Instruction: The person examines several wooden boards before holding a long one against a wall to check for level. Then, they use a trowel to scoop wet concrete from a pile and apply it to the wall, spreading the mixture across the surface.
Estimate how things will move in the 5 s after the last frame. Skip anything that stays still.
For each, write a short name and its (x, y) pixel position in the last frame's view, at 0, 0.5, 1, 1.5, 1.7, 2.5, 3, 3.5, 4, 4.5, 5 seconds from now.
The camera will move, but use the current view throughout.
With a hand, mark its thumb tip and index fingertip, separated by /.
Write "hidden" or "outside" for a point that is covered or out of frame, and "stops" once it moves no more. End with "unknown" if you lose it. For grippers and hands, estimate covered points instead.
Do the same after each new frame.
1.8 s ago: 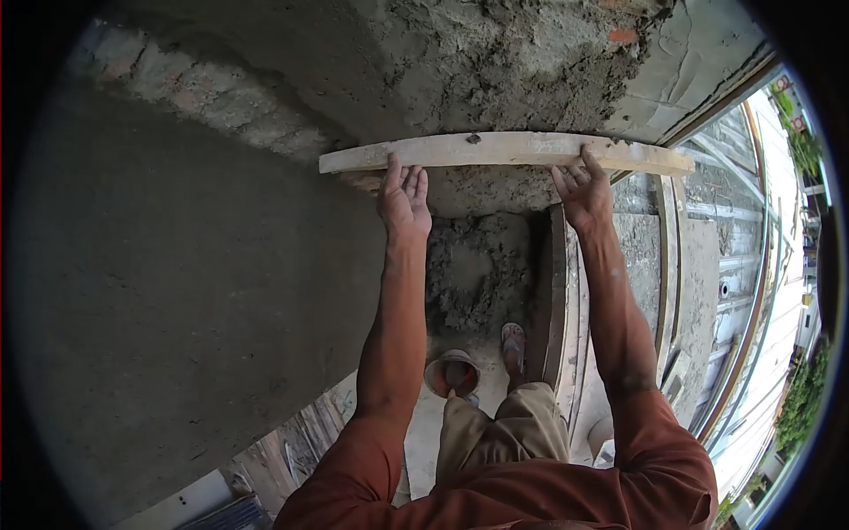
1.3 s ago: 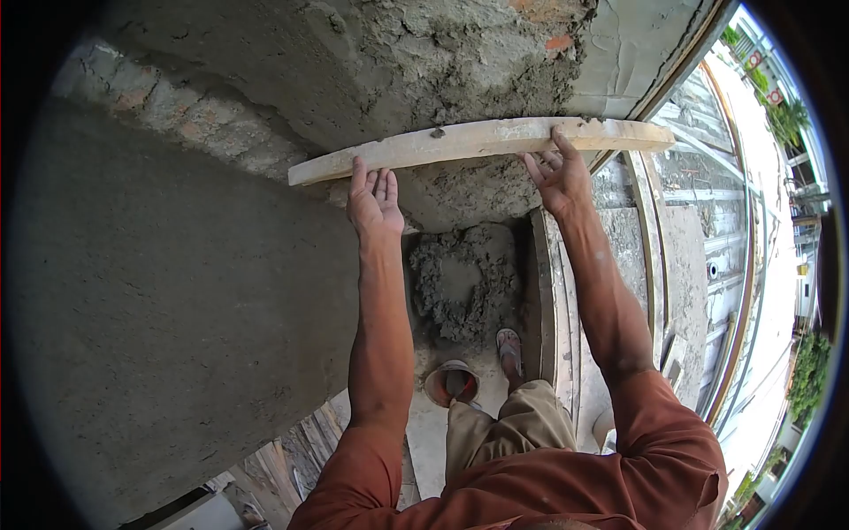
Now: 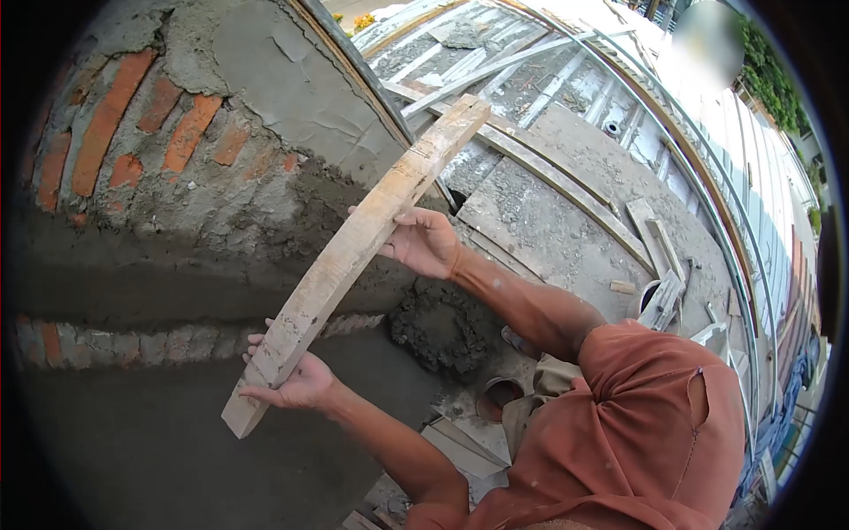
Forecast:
long wooden board: (356, 242) (492, 250) (559, 388) (619, 378) (655, 363) (689, 320) (684, 320) (689, 330) (689, 330) (689, 330) hidden
pointed trowel with wooden handle: (506, 403) (506, 403) (506, 403) (506, 403) (506, 403) (506, 403) (506, 403) (506, 403) (506, 403) (503, 398) (507, 364)
left hand: (240, 392)/(241, 350) (316, 372)/(327, 339) (477, 449)/(476, 414) (518, 431)/(520, 401) (572, 403)/(575, 378) (556, 445)/(535, 440) (560, 447)/(538, 446) (562, 448)/(540, 449) (548, 458)/(533, 458) (494, 421)/(485, 424) (486, 428)/(484, 427)
right hand: (402, 217)/(370, 200) (537, 240)/(508, 221) (572, 378)/(556, 366) (617, 400)/(603, 379) (646, 379)/(642, 365) (686, 316)/(691, 325) (679, 322)/(683, 328) (626, 398)/(630, 393) (540, 413)/(542, 404) (509, 416)/(518, 407) (528, 377)/(528, 368)

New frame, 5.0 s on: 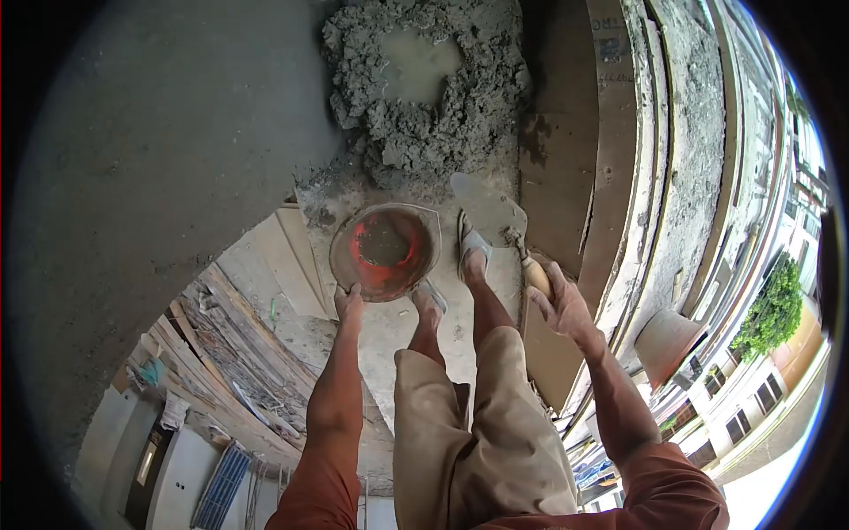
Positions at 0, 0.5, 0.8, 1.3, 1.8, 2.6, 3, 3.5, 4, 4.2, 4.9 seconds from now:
pointed trowel with wooden handle: (508, 232) (453, 173) (448, 161) (440, 139) (483, 130) (509, 83) (440, 150) (471, 135) (449, 171) (442, 158) (458, 126)
small red cement-stained bucket: (385, 252) (323, 251) (323, 251) (325, 246) (325, 246) (325, 246) (325, 246) (325, 246) (305, 263) (260, 290) (250, 216)
left hand: (358, 284)/(354, 278) (319, 287)/(313, 281) (316, 283)/(312, 276) (299, 289)/(292, 284) (370, 310)/(367, 295) (376, 311)/(370, 296) (383, 310)/(381, 293) (275, 270)/(264, 268) (283, 291)/(283, 282) (267, 317)/(265, 309) (255, 237)/(259, 238)
right hand: (530, 291)/(539, 273) (457, 189)/(458, 189) (453, 177)/(453, 178) (441, 161)/(450, 152) (479, 167)/(492, 151) (504, 134)/(519, 118) (449, 169)/(456, 154) (469, 158)/(477, 139) (442, 184)/(449, 174) (442, 172)/(445, 169) (465, 172)/(470, 153)

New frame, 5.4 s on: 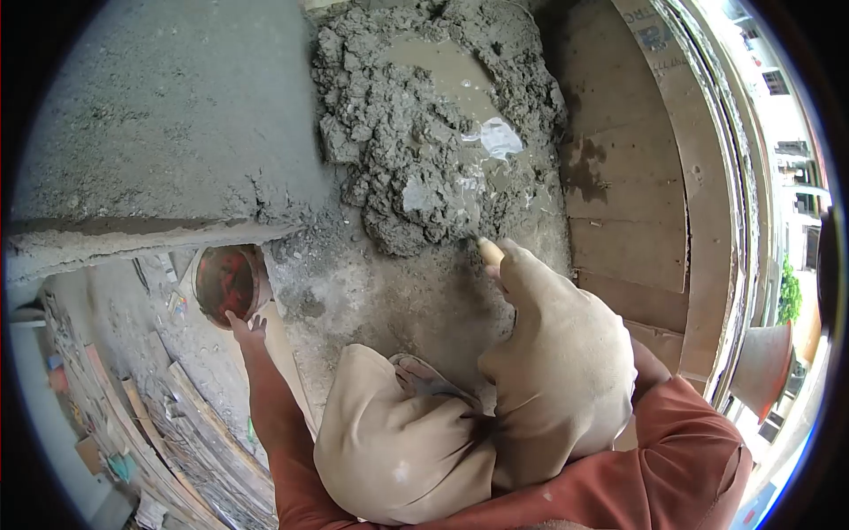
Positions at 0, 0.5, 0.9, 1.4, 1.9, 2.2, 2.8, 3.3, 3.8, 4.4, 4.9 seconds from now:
pointed trowel with wooden handle: (483, 242) (487, 197) (528, 153) (535, 178) (520, 216) (496, 209) (443, 262) (480, 184) (569, 88) (572, 136) (544, 144)
left hand: (224, 310)/(238, 316) (223, 367)/(233, 353) (439, 525)/(444, 488) (460, 511)/(463, 475) (452, 510)/(454, 479) (450, 506)/(451, 469) (445, 512)/(447, 482) (424, 514)/(424, 485) (431, 499)/(434, 471) (438, 494)/(442, 470) (451, 494)/(451, 467)
right hand: (491, 262)/(493, 242) (495, 222)/(495, 192) (559, 213)/(561, 178) (539, 211)/(547, 187) (518, 243)/(525, 228) (510, 242)/(513, 206) (470, 289)/(473, 286) (492, 216)/(504, 197) (578, 162)/(587, 142) (579, 192)/(587, 171) (541, 197)/(554, 175)

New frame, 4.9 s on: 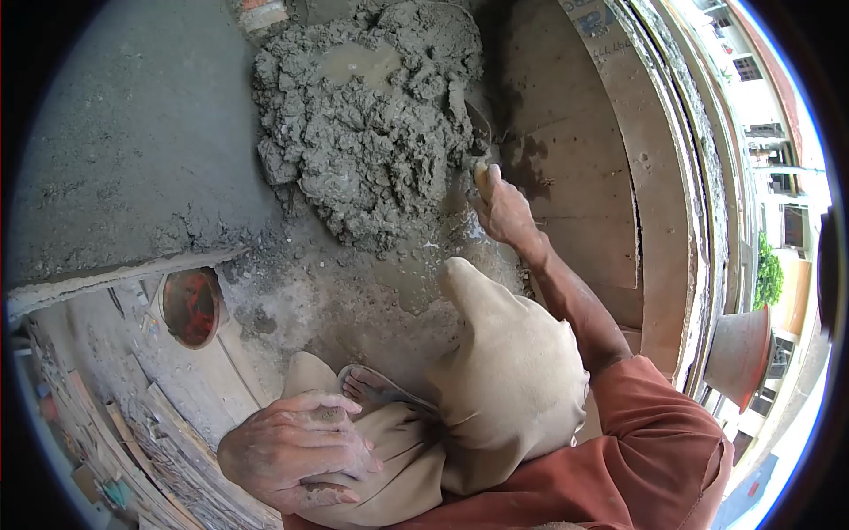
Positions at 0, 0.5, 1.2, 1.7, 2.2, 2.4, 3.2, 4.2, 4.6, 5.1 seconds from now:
pointed trowel with wooden handle: (478, 146) (468, 214) (479, 218) (407, 151) (326, 270) (314, 227) (326, 85) (470, 121) (464, 99) (491, 172)
left hand: (361, 502)/(363, 477) (358, 509)/(360, 480) (347, 500)/(351, 479) (357, 506)/(364, 487) (354, 517)/(354, 497) (358, 526)/(360, 504) (328, 510)/(336, 490) (342, 472)/(353, 454) (335, 494)/(348, 471) (338, 501)/(343, 478)
right hand: (477, 201)/(490, 177) (462, 238)/(474, 226) (470, 259)/(485, 236) (416, 197)/(426, 163) (368, 294)/(373, 288) (335, 254)/(341, 251) (374, 105)/(373, 108) (521, 126)/(500, 112) (477, 122)/(475, 109) (500, 211)/(502, 193)

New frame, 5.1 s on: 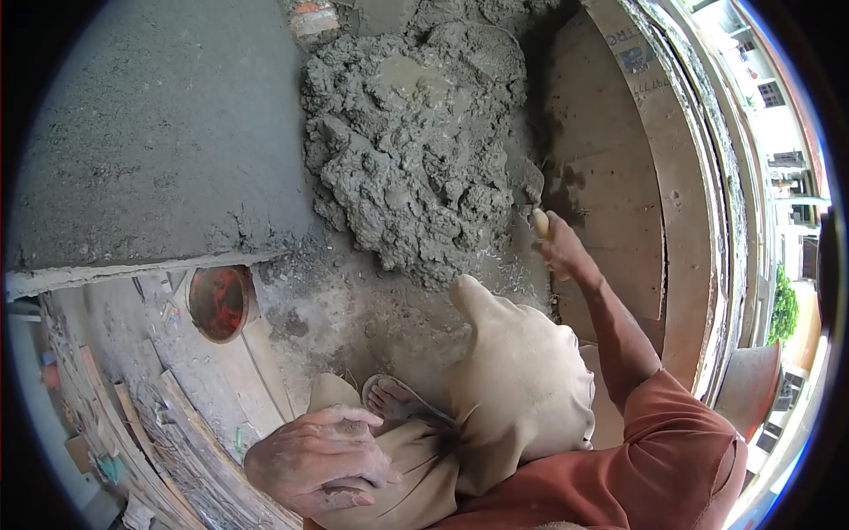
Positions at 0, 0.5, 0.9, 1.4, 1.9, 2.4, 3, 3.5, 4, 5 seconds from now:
pointed trowel with wooden handle: (532, 199) (484, 214) (436, 289) (488, 196) (546, 201) (542, 274) (488, 195) (464, 256) (455, 166) (425, 201)
left hand: (379, 504)/(383, 483) (389, 502)/(388, 476) (393, 489)/(397, 466) (395, 508)/(394, 484) (395, 508)/(393, 487) (393, 505)/(397, 482) (390, 506)/(388, 482) (400, 512)/(401, 486) (391, 511)/(391, 492) (374, 517)/(375, 495)
right hand: (537, 237)/(541, 220) (488, 245)/(500, 227) (492, 327)/(484, 309) (484, 235)/(504, 220) (544, 246)/(554, 235) (516, 310)/(530, 302) (510, 263)/(518, 243) (466, 289)/(471, 282) (471, 248)/(473, 226) (472, 216)/(454, 237)

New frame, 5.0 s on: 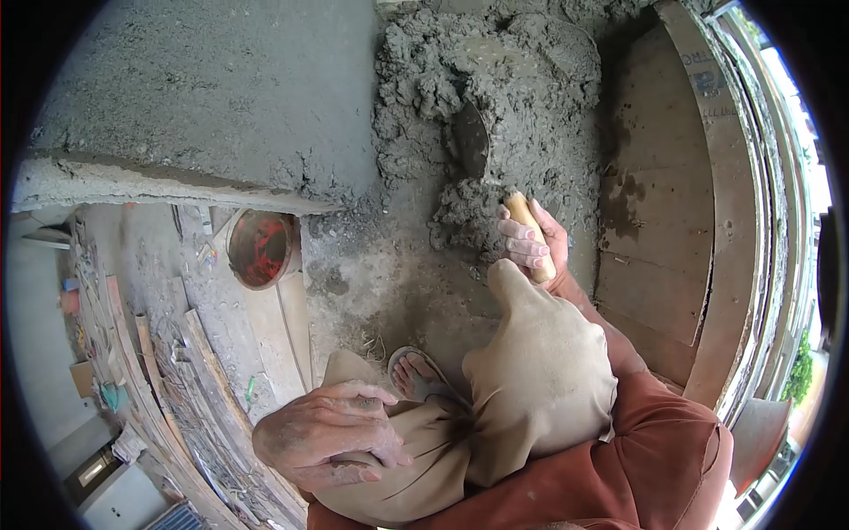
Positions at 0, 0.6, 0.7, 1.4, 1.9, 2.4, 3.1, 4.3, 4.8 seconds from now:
pointed trowel with wooden handle: (494, 179) (562, 228) (562, 208) (526, 208) (544, 195) (562, 182) (575, 247) (575, 134) (497, 51)
left hand: (387, 487)/(391, 464) (413, 460)/(430, 452) (422, 462)/(438, 454) (428, 465)/(439, 458) (418, 465)/(435, 456) (413, 482)/(419, 461) (426, 463)/(426, 441) (407, 463)/(422, 448) (398, 443)/(409, 427)
right hand: (537, 204)/(517, 219) (564, 260)/(569, 252) (565, 242)/(577, 223) (533, 216)/(537, 207) (535, 251)/(539, 249) (583, 229)/(582, 208) (550, 323)/(561, 299) (585, 203)/(593, 180) (527, 55)/(520, 50)

